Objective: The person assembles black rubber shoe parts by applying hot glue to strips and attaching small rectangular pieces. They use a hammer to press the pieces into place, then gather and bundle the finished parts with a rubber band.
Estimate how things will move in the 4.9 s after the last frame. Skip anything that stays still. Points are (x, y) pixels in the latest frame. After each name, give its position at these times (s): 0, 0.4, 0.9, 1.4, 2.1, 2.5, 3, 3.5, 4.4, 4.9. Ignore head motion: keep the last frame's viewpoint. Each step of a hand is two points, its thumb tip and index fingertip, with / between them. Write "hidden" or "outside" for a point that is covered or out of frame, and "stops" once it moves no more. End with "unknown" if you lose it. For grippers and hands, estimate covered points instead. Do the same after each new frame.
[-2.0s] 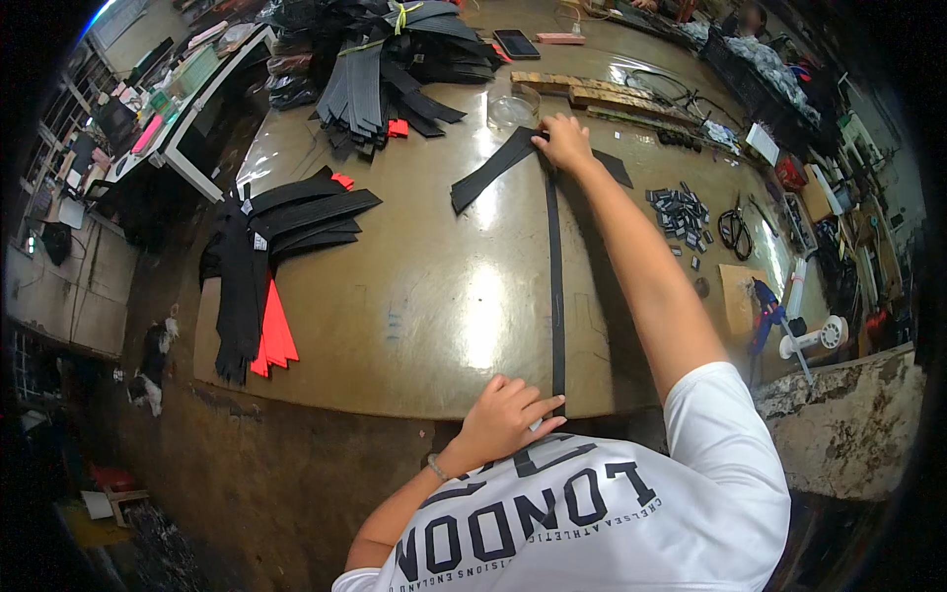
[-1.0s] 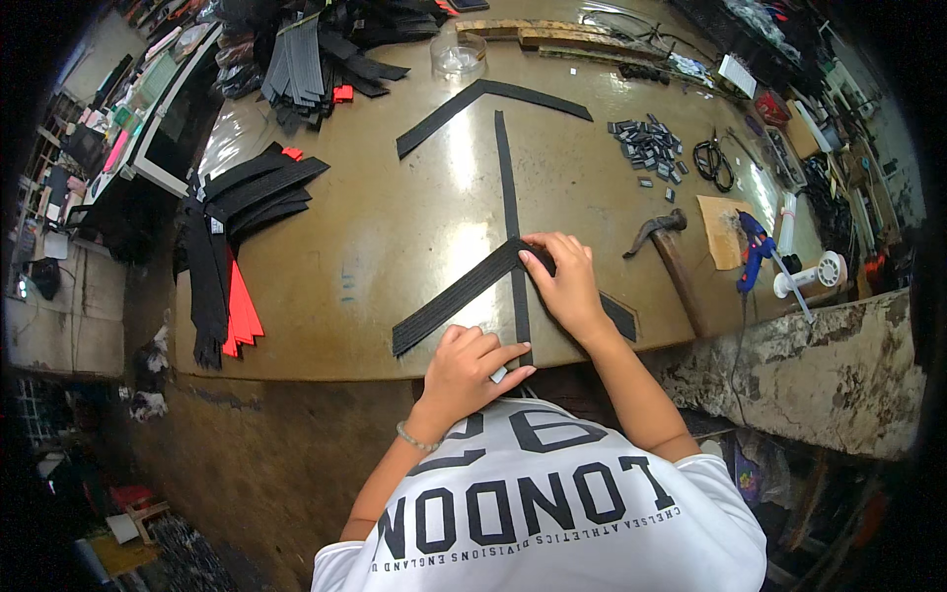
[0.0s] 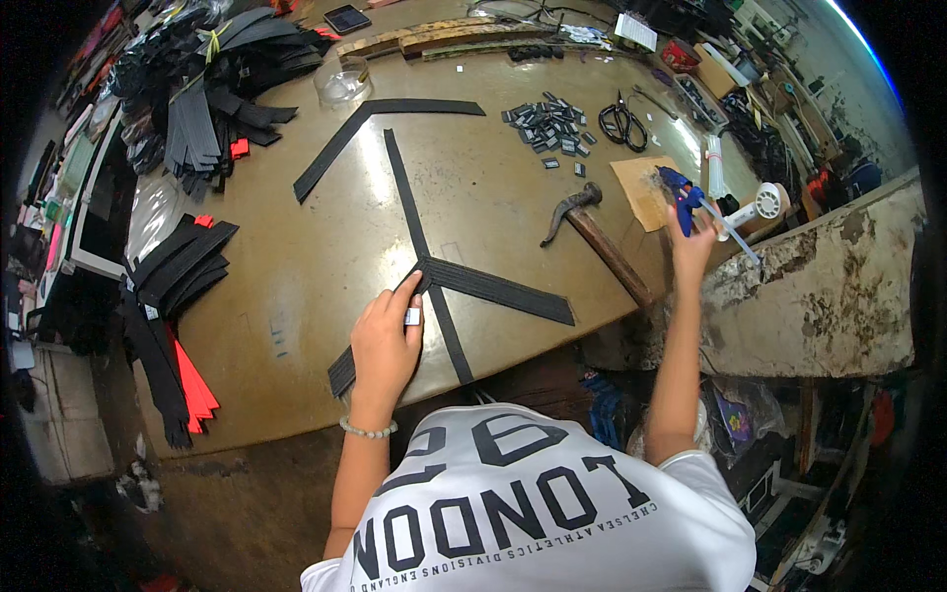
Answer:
black V-shaped ribbed strap: (429, 271) (428, 268) (429, 271) (428, 269) (434, 281) (434, 282) (446, 309) stops
long narrow black strip: (422, 252) (422, 252) (422, 252) (422, 252) (422, 252) (422, 252) (422, 252) (422, 252) (422, 252) (443, 281)
blue hot glue gun: (685, 195) (580, 158) (469, 221) (543, 221) (695, 206) stops
small black rectangular tag: hidden hidden hidden hidden (543, 164) (542, 154) (498, 285) (472, 313) (461, 303) (460, 301)
bunch of black-and-white labels: (413, 315) (413, 316) (416, 314) (413, 318) (407, 330) (410, 328) (422, 355) (428, 347) (430, 349) (446, 399)
left hand: (418, 301)/(417, 275) (418, 298)/(410, 277) (423, 297)/(415, 276) (421, 298)/(411, 277) (419, 308)/(415, 290) (421, 307)/(416, 291) (432, 333)/(427, 316) (437, 328)/(431, 310) (436, 327)/(432, 310) (456, 395)/(464, 358)
right hand: (674, 203)/(696, 200) (580, 172)/(587, 158) (472, 239)/(491, 202) (547, 247)/(547, 220) (543, 173)/(543, 166) (545, 161)/(545, 153) (507, 283)/(502, 266) (476, 316)/(473, 301) (467, 304)/(468, 292) (464, 303)/(465, 292)

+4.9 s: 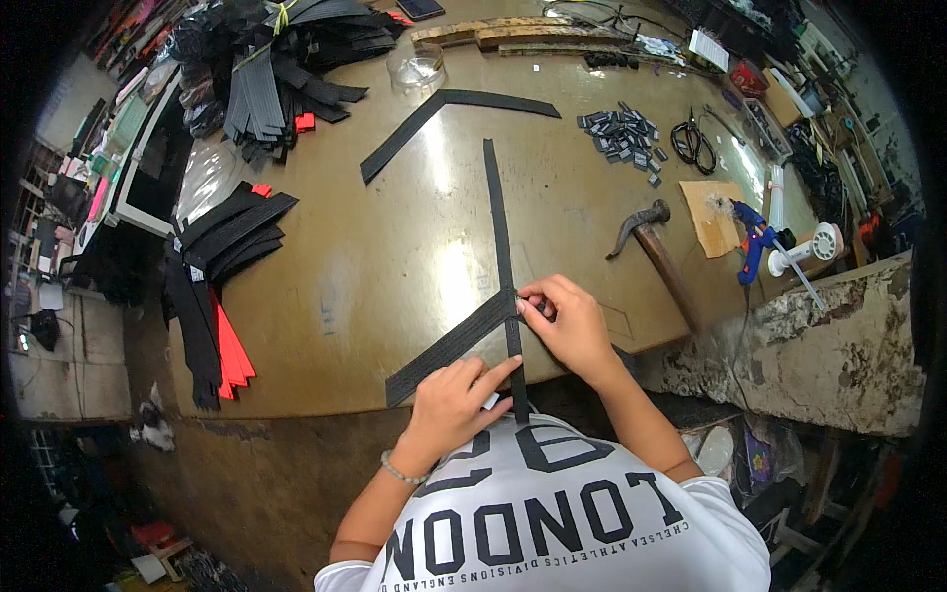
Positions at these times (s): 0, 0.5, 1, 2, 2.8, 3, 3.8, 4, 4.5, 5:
black V-shaped ribbed strap: (505, 302) (505, 301) (500, 300) (513, 296) (511, 297) (511, 299) (506, 295) (513, 287) (501, 304) (515, 322)
long narrow black strip: (506, 281) (511, 281) (509, 257) (498, 248) (502, 241) (499, 244) (498, 244) (501, 233) (537, 254) (537, 263)
wooden-handled hammer: (657, 255) (657, 255) (657, 255) (657, 255) (657, 255) (656, 246) (602, 262) (653, 224) (667, 232) (667, 232)
bunch of black-and-white labels: (491, 400) (482, 341) (479, 307) (494, 318) (495, 316) (489, 331) (478, 326) (486, 329) (481, 360) (483, 332)
left hand: (502, 397)/(517, 361) (504, 333)/(500, 319) (510, 316)/(489, 291) (511, 311)/(507, 285) (511, 308)/(505, 284) (502, 314)/(498, 290) (491, 322)/(477, 307) (496, 324)/(482, 312) (504, 339)/(493, 322) (498, 317)/(485, 315)
right hand: (523, 306)/(525, 295) (523, 306)/(523, 295) (521, 309)/(520, 286) (557, 318)/(524, 306) (571, 307)/(558, 276) (649, 253)/(668, 240) (604, 274)/(618, 264) (648, 248)/(658, 228) (496, 308)/(516, 313) (522, 314)/(506, 277)

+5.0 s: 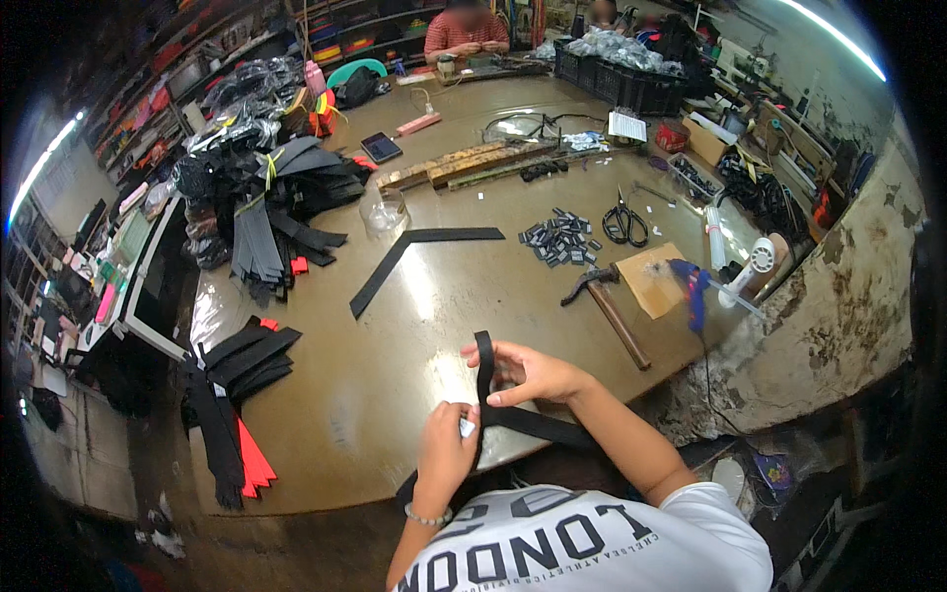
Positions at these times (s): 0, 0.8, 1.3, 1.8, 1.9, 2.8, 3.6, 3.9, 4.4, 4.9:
black V-shaped ribbed strap: (490, 414) (480, 397) (482, 398) (482, 402) (480, 400) (480, 391) stops
long narrow black strip: (485, 363) (481, 403) (490, 418) (483, 413) (480, 415) (473, 414) (459, 407) stops
blue hot glue gun: (694, 286) (694, 286) (694, 286) (694, 278) (696, 271) (525, 382) (695, 292) stops
bunch of black-and-white labels: (466, 428) (469, 421) (471, 419) (465, 438) (467, 437) (467, 428) (451, 424) (467, 426) (474, 423) (473, 451)
left hand: (476, 413)/(466, 414) (474, 415)/(472, 396) (463, 423)/(475, 399) (469, 418)/(465, 407) (472, 420)/(469, 410) (469, 411)/(469, 402) (414, 412)/(443, 375) (411, 424)/(453, 391) (468, 420)/(467, 414) (463, 426)/(457, 445)
right hand: (491, 405)/(474, 380) (494, 419)/(475, 407) (512, 462)/(500, 459) (680, 286)/(703, 264) (677, 273)/(693, 261) (527, 392)/(535, 359) (552, 399)/(549, 372) (484, 414)/(474, 407) (485, 423)/(484, 418) (494, 477)/(493, 468)

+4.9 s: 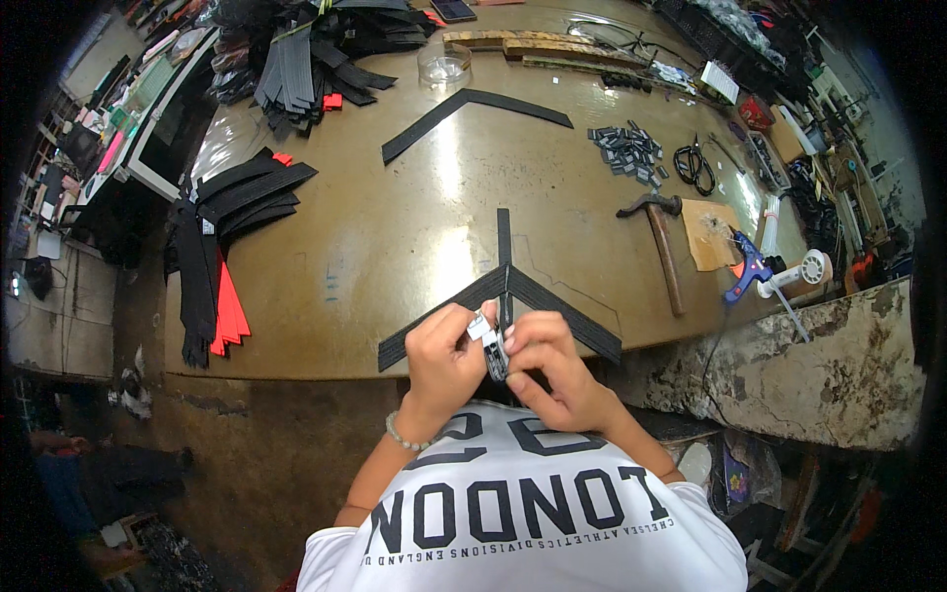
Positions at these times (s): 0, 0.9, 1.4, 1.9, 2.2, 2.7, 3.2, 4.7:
long narrow black strip: (506, 284) (506, 284) (506, 284) (506, 284) (506, 284) (506, 284) (513, 289) (453, 219)
wooden-handled hammer: (661, 244) (661, 244) (661, 244) (661, 244) (661, 244) (661, 244) (661, 244) (537, 283)
bunch of black-and-white labels: (490, 345) (490, 339) (465, 342) (468, 305) hidden hidden hidden hidden
small white label: hidden (524, 340) (511, 335) (503, 289) (501, 283) (505, 277) (500, 282) (487, 283)
left hand: (484, 312)/(470, 333) (510, 341)/(502, 340) (501, 335)/(500, 322) (495, 293)/(485, 288) (495, 285)/(482, 287) (494, 286)/(484, 284) (495, 285)/(489, 281) (469, 277)/(475, 259)
right hand: (508, 383)/(511, 372) (522, 331)/(520, 330) (521, 335)/(516, 330) (511, 286)/(518, 288) (506, 280)/(520, 282) (524, 347)/(538, 322) (521, 267)/(509, 255) (548, 291)/(560, 298)

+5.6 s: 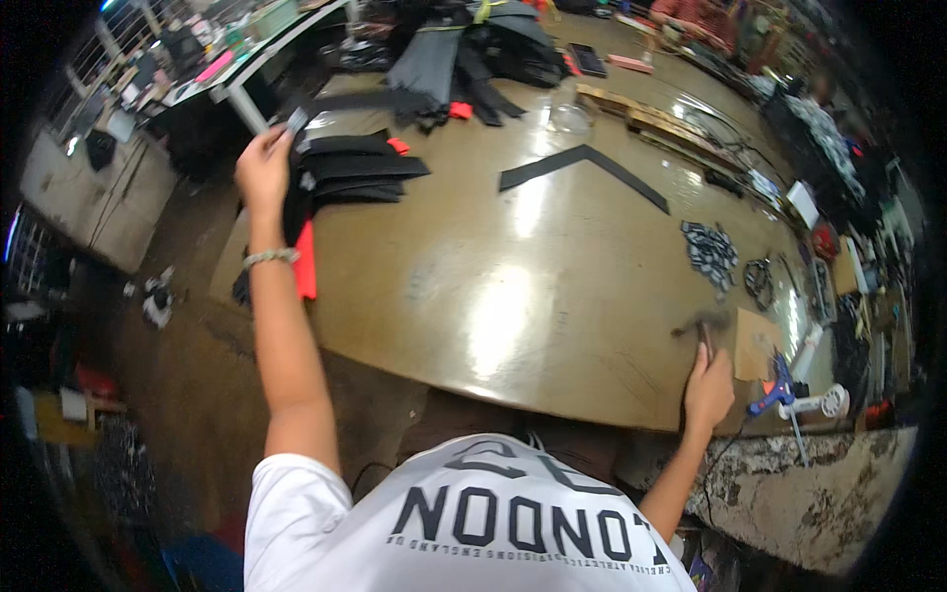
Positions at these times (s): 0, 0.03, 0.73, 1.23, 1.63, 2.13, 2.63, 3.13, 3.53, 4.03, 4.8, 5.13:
wooden-handled hammer: (706, 340) (707, 341) (702, 341) (699, 340) (695, 345) (690, 360) (682, 363) (679, 362) (682, 358) (688, 356) (698, 352) (698, 352)
left hand: (302, 135)/(298, 129) (284, 142)/(279, 140) (517, 185)/(512, 174) (513, 186)/(506, 176) (511, 190)/(501, 181) (507, 197)/(499, 186) (507, 206)/(496, 197) (488, 249)/(483, 229) (492, 258)/(487, 239) (473, 263)/(485, 242) (419, 174)/(414, 169) (415, 181)/(411, 176)
right hand: (706, 348)/(717, 358) (706, 347)/(718, 357) (693, 349)/(707, 355) (689, 348)/(701, 358) (684, 356)/(699, 359) (678, 370)/(695, 370) (670, 375)/(685, 371) (668, 375)/(684, 369) (668, 372)/(686, 370) (653, 195)/(662, 195) (735, 149)/(739, 146) (738, 156)/(739, 157)

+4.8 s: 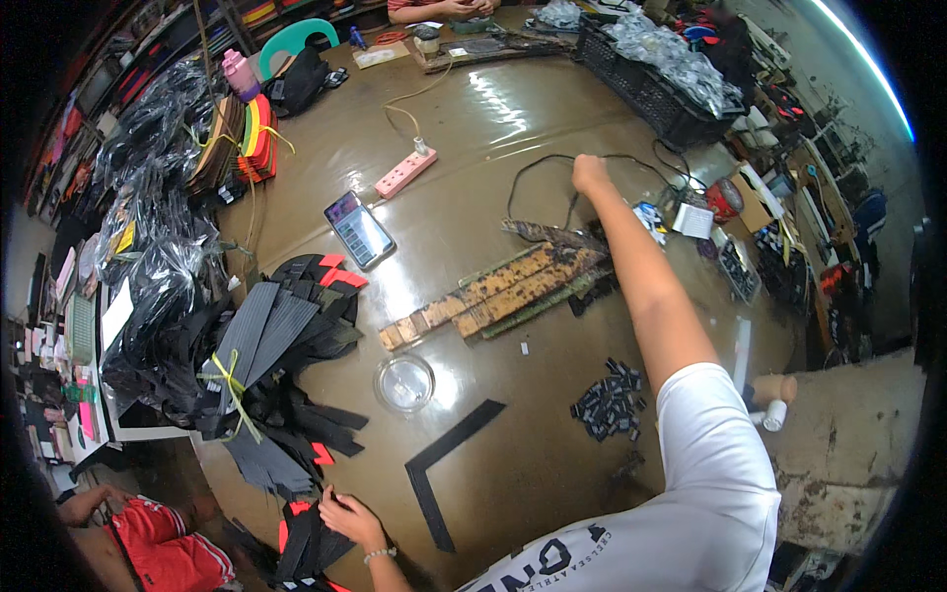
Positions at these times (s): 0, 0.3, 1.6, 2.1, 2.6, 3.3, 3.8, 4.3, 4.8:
black power cord with plug: (559, 155) (553, 159) (365, 242) stops
large roll of black webbing: hidden hidden hidden (363, 312) (354, 307) (321, 253) (471, 555) (576, 584) (598, 567)
left hand: (339, 496)/(330, 489) (343, 503)/(334, 496) (352, 500)/(343, 491) (354, 489)/(345, 481) (356, 485)/(346, 478) (354, 470)/(347, 469) (349, 520)/(356, 492) outside outside
right hand: (580, 172)/(581, 158) (583, 166)/(583, 158) (394, 139)/(393, 131) (364, 276)/(373, 284) (346, 279)/(354, 286) (305, 219)/(341, 194) (577, 530)/(550, 487) outside (660, 561)/(660, 535)

